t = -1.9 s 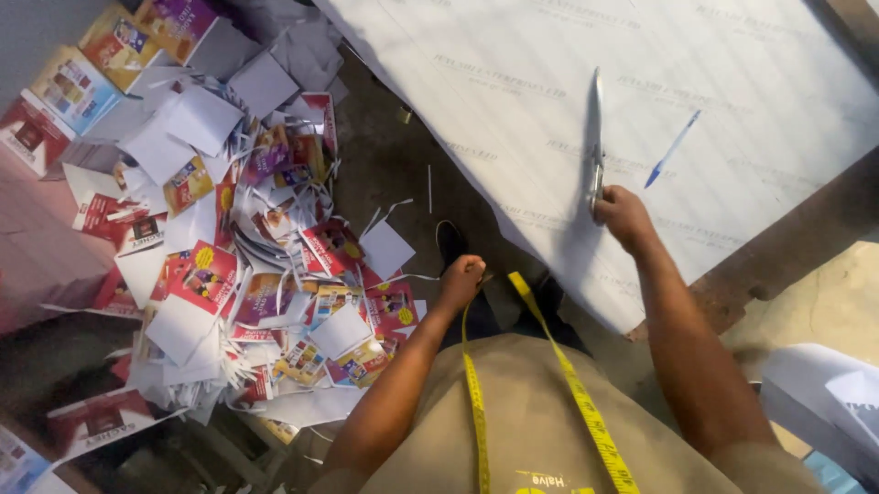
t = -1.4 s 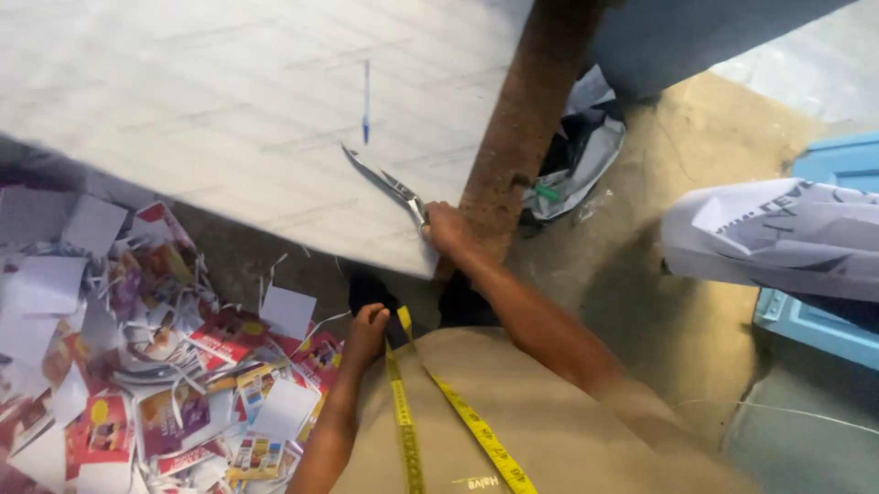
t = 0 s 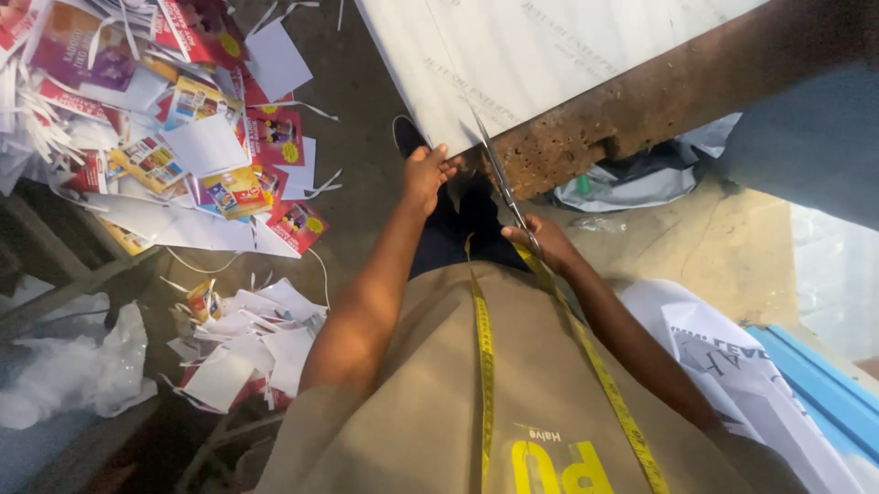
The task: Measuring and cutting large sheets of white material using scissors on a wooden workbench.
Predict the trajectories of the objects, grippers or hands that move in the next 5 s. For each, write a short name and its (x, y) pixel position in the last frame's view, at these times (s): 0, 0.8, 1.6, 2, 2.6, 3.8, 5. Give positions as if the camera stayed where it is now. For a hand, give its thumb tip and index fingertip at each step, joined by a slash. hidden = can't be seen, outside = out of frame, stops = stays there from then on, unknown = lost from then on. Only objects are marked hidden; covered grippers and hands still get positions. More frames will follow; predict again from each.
large metal scissors: (503, 185) (500, 183) (488, 156) (482, 147) (474, 131) (447, 72) (428, 22)
long strip of white material with black backing: hidden hidden (422, 81) (417, 80) (412, 77) (408, 70) (404, 57)
right hand: (503, 229)/(517, 233) (495, 232)/(512, 239) (482, 205)/(500, 210) (475, 198)/(500, 206) (466, 180)/(493, 189) (439, 126)/(464, 137) (420, 67)/(438, 75)

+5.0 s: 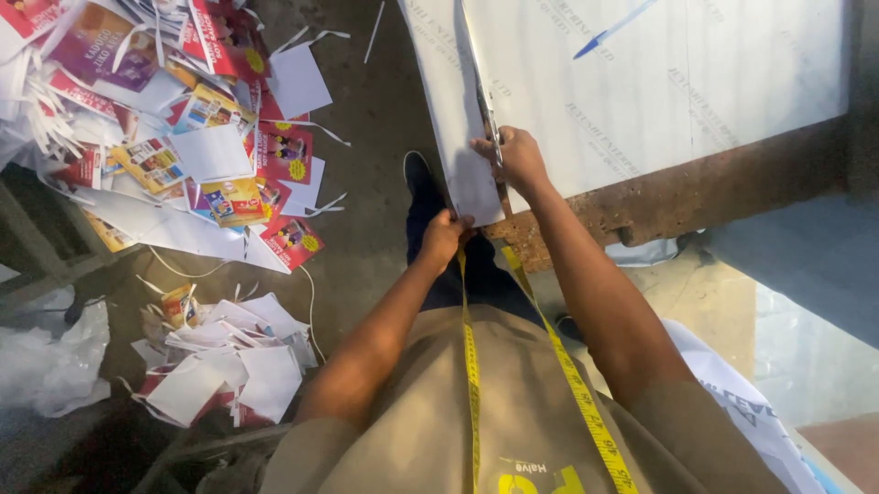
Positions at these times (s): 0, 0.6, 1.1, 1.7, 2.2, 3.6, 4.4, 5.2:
large metal scissors: (486, 104) (476, 63) (468, 41) (464, 15) (466, 21) outside outside outside
long strip of white material with black backing: (452, 123) (452, 110) (450, 110) (409, 96) (386, 26) outside outside outside
left hand: (476, 216)/(471, 220) (468, 218)/(466, 219) (469, 221)/(466, 222) (400, 194)/(394, 197) (340, 54)/(336, 39) outside outside/(415, 1) (410, 5)/(406, 8)
right hand: (472, 143)/(487, 151) (464, 111)/(481, 122) (457, 83)/(473, 93) (455, 71)/(475, 83) (466, 79)/(474, 86) (440, 27)/(465, 49) outside/(458, 11) outside

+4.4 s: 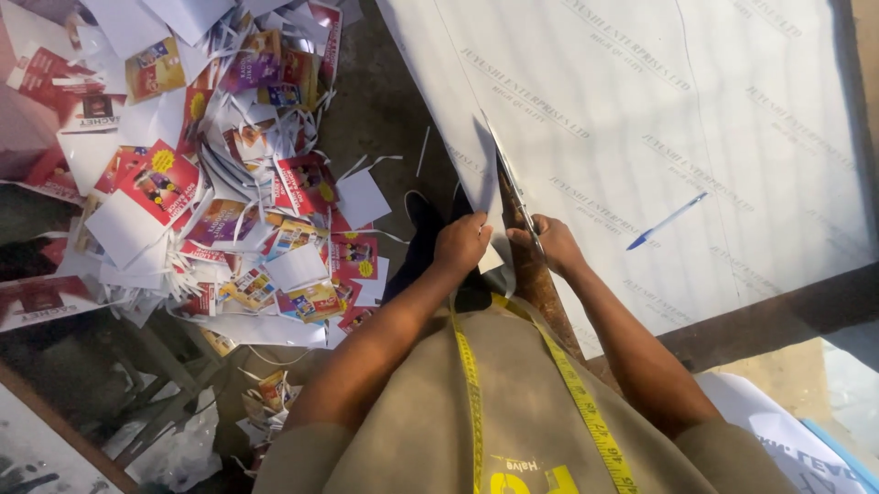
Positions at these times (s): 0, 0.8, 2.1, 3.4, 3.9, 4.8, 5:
large metal scissors: (511, 185) (500, 157) (479, 106) (454, 57) (453, 47) (435, 5) (435, 8)
long strip of white material with black backing: (479, 199) (474, 188) (471, 183) (459, 160) (458, 152) (455, 141) (455, 137)
left hand: (491, 228)/(486, 221) (485, 232)/(481, 231) (479, 235)/(477, 232) (477, 237)/(477, 232) (478, 235)/(478, 231) (482, 237)/(475, 239) (480, 231)/(482, 227)
right hand: (504, 234)/(526, 240) (492, 207)/(516, 216) (468, 152)/(495, 163) (442, 97)/(465, 106) (437, 85)/(465, 93) (415, 38)/(441, 58) (421, 45)/(443, 52)

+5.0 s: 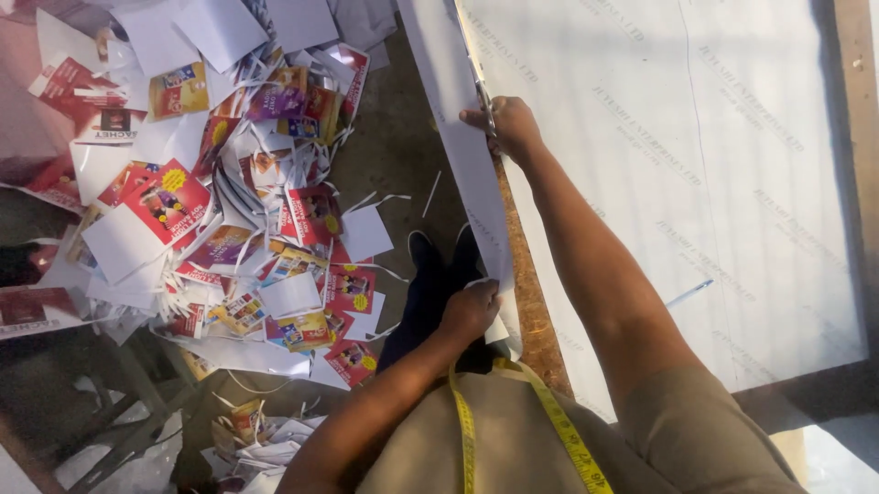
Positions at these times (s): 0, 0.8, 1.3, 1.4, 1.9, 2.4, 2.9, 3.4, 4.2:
large metal scissors: (481, 85) (471, 58) (481, 61) (481, 60) (472, 37) (472, 38) (471, 32) outside outside
long strip of white material with black backing: (481, 199) (425, 164) (431, 123) (436, 120) (440, 112) (438, 99) (439, 81) (437, 92) (438, 58)
left hand: (497, 292)/(498, 287) (418, 87)/(414, 89) (458, 71)/(437, 94) (459, 70)/(438, 92) (455, 69)/(439, 87) (453, 72)/(437, 88) (449, 67)/(433, 88) (438, 82)/(432, 94) (434, 61)/(429, 81)
right hand: (463, 116)/(482, 123) (471, 109)/(480, 117) (470, 107)/(484, 115) (467, 109)/(483, 118) (464, 83)/(481, 100) (470, 81)/(479, 94) (459, 81)/(476, 93) (440, 35)/(463, 56) outside/(454, 22)

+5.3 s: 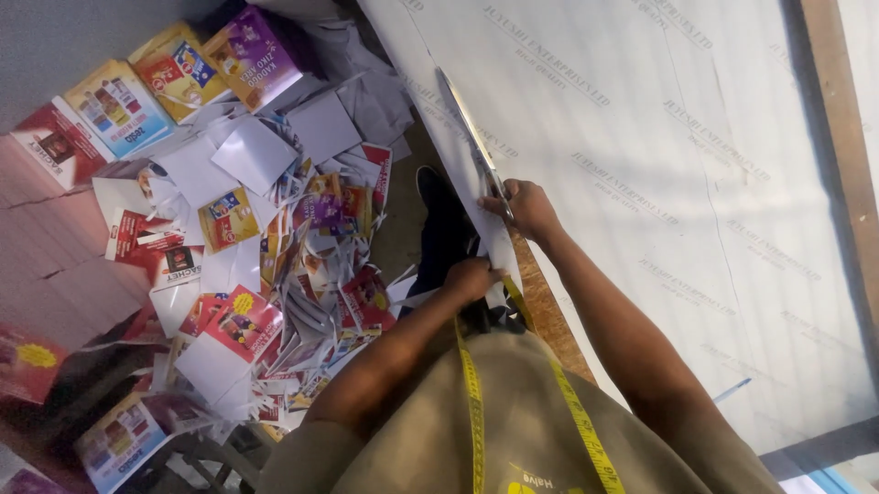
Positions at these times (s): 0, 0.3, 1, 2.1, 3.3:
large metal scissors: (481, 151) (475, 136) (456, 104) (432, 51) (411, 13)
long strip of white material with black backing: (499, 254) (498, 250) (495, 242) (489, 220) (479, 210)
right hand: (479, 203)/(502, 206) (472, 190)/(496, 192) (455, 159)/(477, 165) (430, 112)/(454, 118) (409, 65)/(435, 71)

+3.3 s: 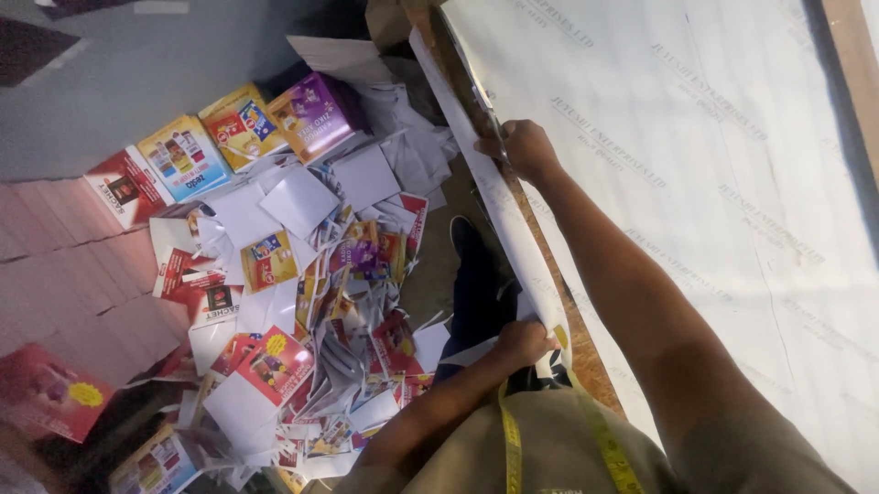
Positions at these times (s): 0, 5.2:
large metal scissors: (482, 99) outside
right hand: (477, 144)/(498, 148) outside

